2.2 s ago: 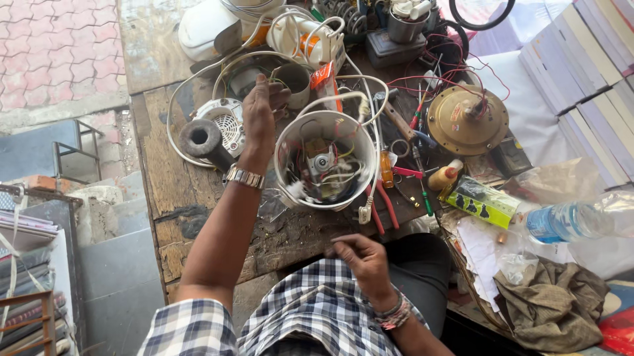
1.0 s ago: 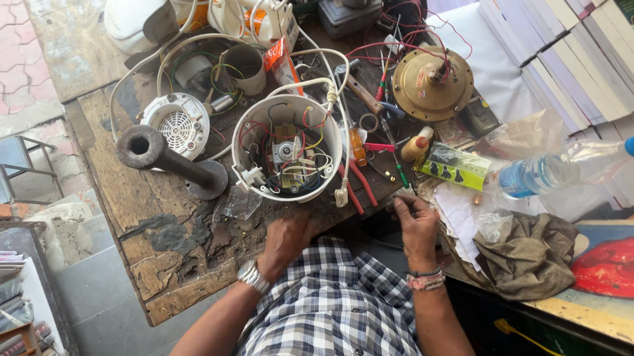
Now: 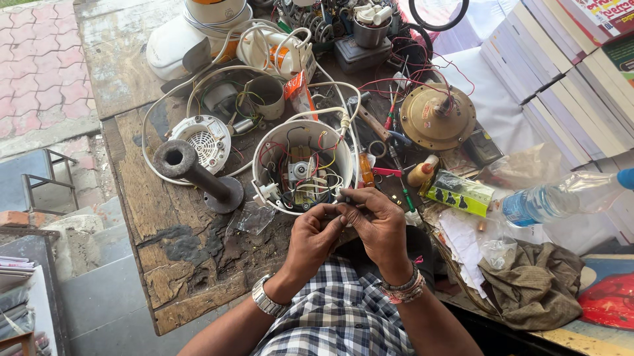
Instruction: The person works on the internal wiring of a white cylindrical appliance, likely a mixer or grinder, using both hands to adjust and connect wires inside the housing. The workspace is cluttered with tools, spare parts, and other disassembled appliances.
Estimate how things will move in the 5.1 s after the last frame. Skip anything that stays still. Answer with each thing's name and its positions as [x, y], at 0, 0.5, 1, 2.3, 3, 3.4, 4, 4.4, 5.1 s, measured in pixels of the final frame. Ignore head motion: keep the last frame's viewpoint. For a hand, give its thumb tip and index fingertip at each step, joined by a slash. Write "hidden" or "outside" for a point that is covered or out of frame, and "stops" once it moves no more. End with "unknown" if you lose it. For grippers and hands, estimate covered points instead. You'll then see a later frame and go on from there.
left hand: [343, 217]/[347, 212] [334, 209]/[343, 190] [336, 213]/[335, 205] [336, 208]/[339, 207] [316, 192]/[321, 207] [337, 207]/[338, 196] [340, 213]/[343, 204] stops
right hand: [342, 207]/[342, 190] [346, 206]/[360, 180] [349, 207]/[362, 187] [342, 208]/[344, 205] [339, 209]/[348, 205] [348, 205]/[357, 196] [346, 206]/[350, 199] stops

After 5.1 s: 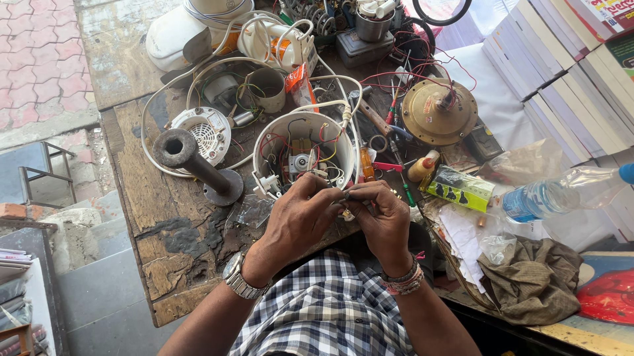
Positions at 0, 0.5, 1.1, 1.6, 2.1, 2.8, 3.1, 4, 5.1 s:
small dark metal component: [345, 197] [346, 196] [340, 199] [325, 203] [328, 202] [330, 202] [328, 210] [326, 210] [334, 199]
left hand: [340, 209]/[344, 194] [334, 206]/[325, 199] [334, 213]/[337, 199] [319, 205]/[320, 190] [306, 202]/[313, 186] [309, 205]/[317, 196] [322, 209]/[323, 203] [320, 214]/[324, 211] [329, 201]/[334, 188]
right hand: [348, 202]/[351, 195] [346, 200]/[352, 189] [353, 202]/[353, 193] [334, 215]/[329, 199] [336, 216]/[335, 197] [343, 211]/[343, 196] [329, 217]/[326, 199] [329, 219]/[329, 206] [338, 207]/[340, 198]

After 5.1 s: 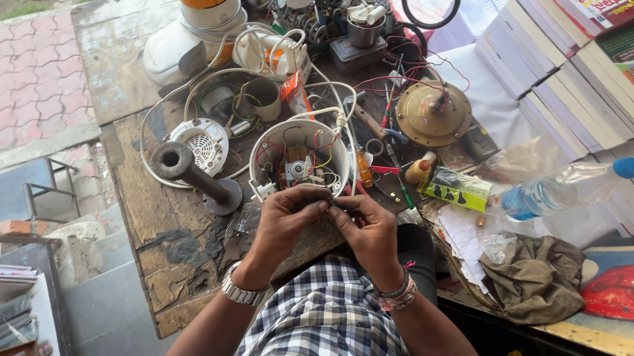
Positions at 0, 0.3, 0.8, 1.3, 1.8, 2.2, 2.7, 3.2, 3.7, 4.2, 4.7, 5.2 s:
left hand: [323, 205]/[328, 192] [324, 205]/[328, 193] [326, 210]/[326, 199] [325, 216]/[327, 208] [329, 220]/[332, 208] [327, 209]/[332, 194] [322, 206]/[329, 194] [307, 190]/[304, 186] [272, 128]/[280, 123] [269, 145]/[275, 139] [274, 150]/[267, 136] [284, 164]/[285, 158]
right hand: [332, 211]/[335, 202] [334, 207]/[335, 199] [335, 208]/[339, 199] [335, 212]/[337, 204] [336, 211]/[338, 203] [336, 206]/[340, 196] [334, 212]/[340, 198] [320, 225]/[317, 216] [306, 134]/[303, 126] [293, 145]/[292, 137] [297, 144]/[301, 132] [296, 145]/[298, 140]

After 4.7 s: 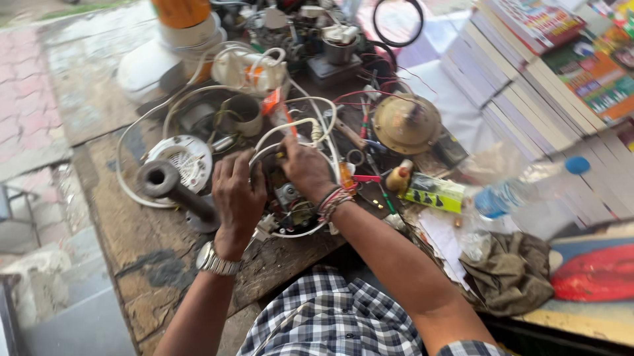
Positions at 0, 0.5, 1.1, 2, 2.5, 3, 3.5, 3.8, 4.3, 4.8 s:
left hand: [262, 166]/[254, 153] [270, 179]/[272, 173] [276, 179]/[276, 166] [274, 183]/[274, 168] [273, 180]/[277, 166] [275, 184]/[283, 167] [273, 181]/[277, 165] stops
right hand: [282, 160]/[286, 147] [281, 160]/[283, 156] [287, 168]/[288, 159] [290, 172]/[286, 165] [293, 175]/[284, 172] [293, 173]/[287, 168] [292, 174]/[282, 167] stops

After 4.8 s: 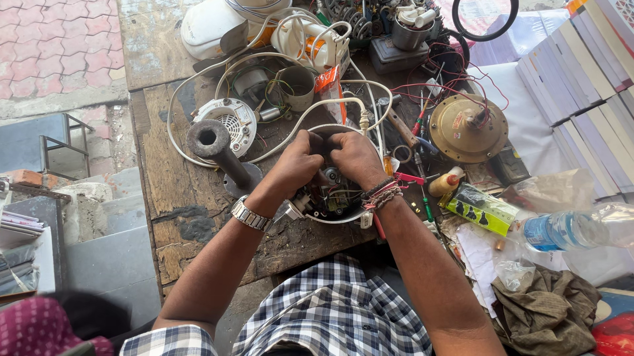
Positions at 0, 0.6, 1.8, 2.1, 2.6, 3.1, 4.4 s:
left hand: [321, 160]/[320, 145] [318, 160]/[315, 141] [311, 160]/[310, 139] stops

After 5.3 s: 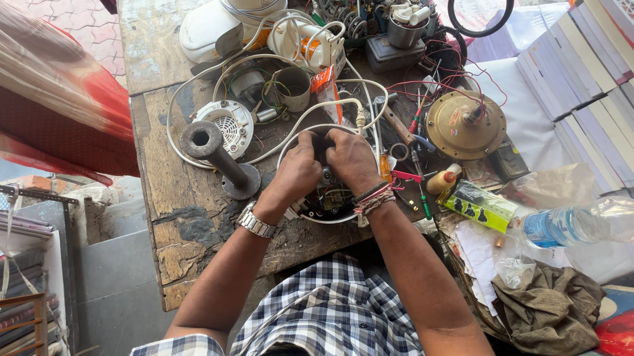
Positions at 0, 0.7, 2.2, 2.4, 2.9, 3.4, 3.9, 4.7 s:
left hand: [310, 160]/[310, 137] [308, 160]/[308, 138] [308, 160]/[304, 127] [306, 160]/[297, 122] [308, 162]/[303, 126] [312, 161]/[308, 144] [312, 163]/[308, 144] [299, 148]/[309, 143]

